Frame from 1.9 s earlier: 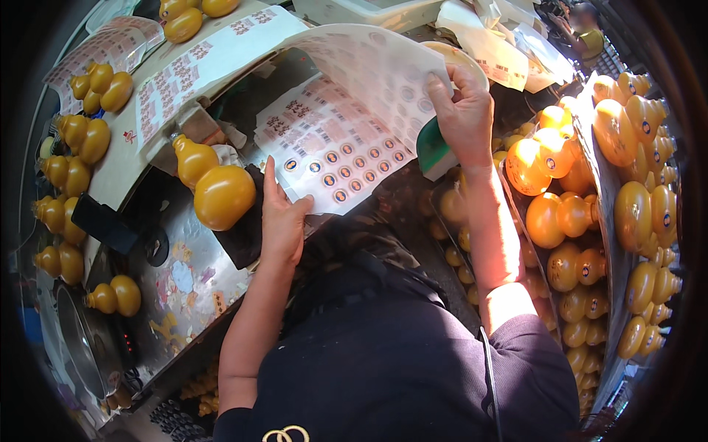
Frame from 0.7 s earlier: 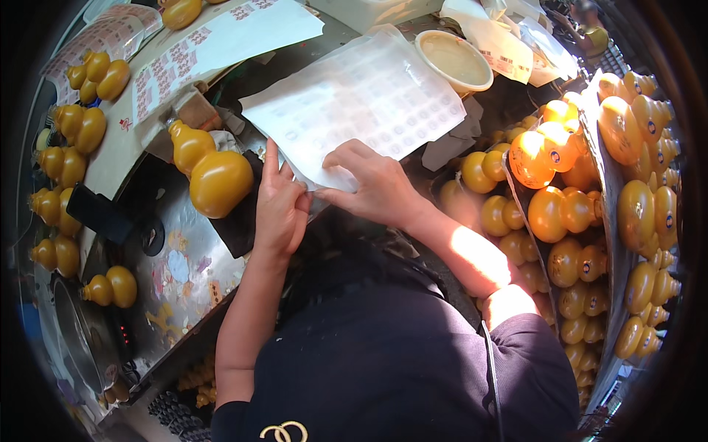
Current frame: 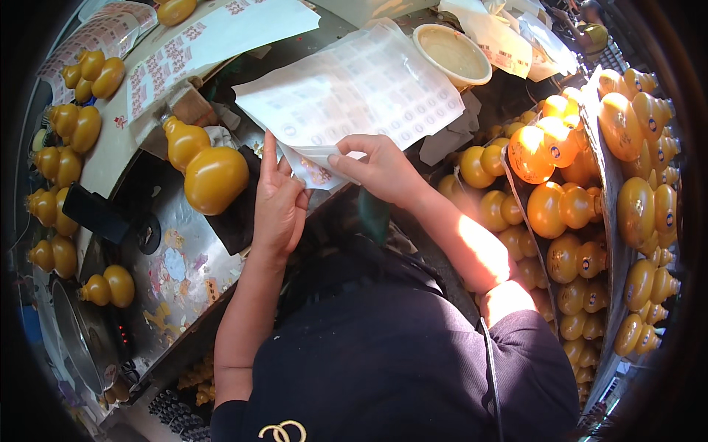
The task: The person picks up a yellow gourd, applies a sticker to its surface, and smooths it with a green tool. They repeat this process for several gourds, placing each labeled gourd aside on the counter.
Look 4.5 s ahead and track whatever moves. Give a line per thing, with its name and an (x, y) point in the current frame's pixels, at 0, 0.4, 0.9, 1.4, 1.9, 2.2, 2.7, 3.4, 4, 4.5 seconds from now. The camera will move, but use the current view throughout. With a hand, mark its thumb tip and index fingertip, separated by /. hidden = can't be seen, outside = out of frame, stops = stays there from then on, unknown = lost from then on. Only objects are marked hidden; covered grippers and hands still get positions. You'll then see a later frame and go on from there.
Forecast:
green scraper tool: (374, 215) (378, 206) (441, 129) (436, 142) (403, 174) (386, 197) (391, 186) (387, 188) (433, 130) (480, 90)
translucent white cover sheet: (352, 97) (352, 98) (362, 77) (345, 86) (360, 93) (356, 88) (354, 87) (353, 87) (355, 82) (405, 48)
decal sheets with round logos and barcodes: (352, 104) (352, 103) (364, 83) (348, 93) (360, 98) (356, 94) (355, 93) (353, 93) (357, 89) (405, 56)
decal sheets with red and gold labels: (315, 170) (316, 169) (315, 130) (281, 132) (281, 132) (281, 132) (281, 132) (283, 135) (317, 126) (331, 125)
left hand: (306, 181)/(274, 132) (308, 182)/(276, 132) (300, 191)/(265, 137) (329, 157)/(311, 127) (333, 154)/(327, 146) (325, 153)/(330, 150) (329, 151)/(333, 148) (331, 151)/(330, 150) (309, 170)/(309, 170) (331, 203)/(328, 213)
right hand: (334, 163)/(332, 164) (343, 148)/(341, 153) (417, 70)/(408, 73) (396, 98)/(391, 100) (351, 139)/(351, 144) (347, 142)/(347, 144) (346, 140)/(347, 142) (343, 146)/(343, 147) (409, 75)/(406, 74) (477, 31)/(474, 30)

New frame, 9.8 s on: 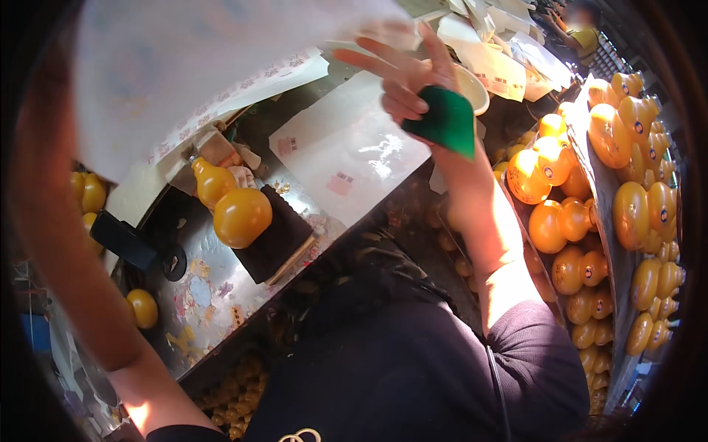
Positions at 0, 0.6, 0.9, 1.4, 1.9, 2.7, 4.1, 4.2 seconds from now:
green scraper tool: (442, 119) (448, 171) (441, 162) (427, 193) (407, 234) (462, 108) (414, 1) (403, 7)
translucent white cover sheet: hidden (369, 156) (362, 133) (363, 140) (364, 139) (385, 90) hidden hidden
decal sheets with round logos and barcodes: hidden (367, 164) (360, 141) (364, 144) (365, 144) (342, 164) (363, 131) (363, 131)
decal sheets with red and gold labels: (210, 61) (227, 81) stops
right hand: (432, 26)/(366, 40) (444, 134)/(441, 120) (437, 124)/(432, 114) (356, 225)/(366, 205) (356, 208)/(354, 213) (448, 62)/(451, 62) outside outside

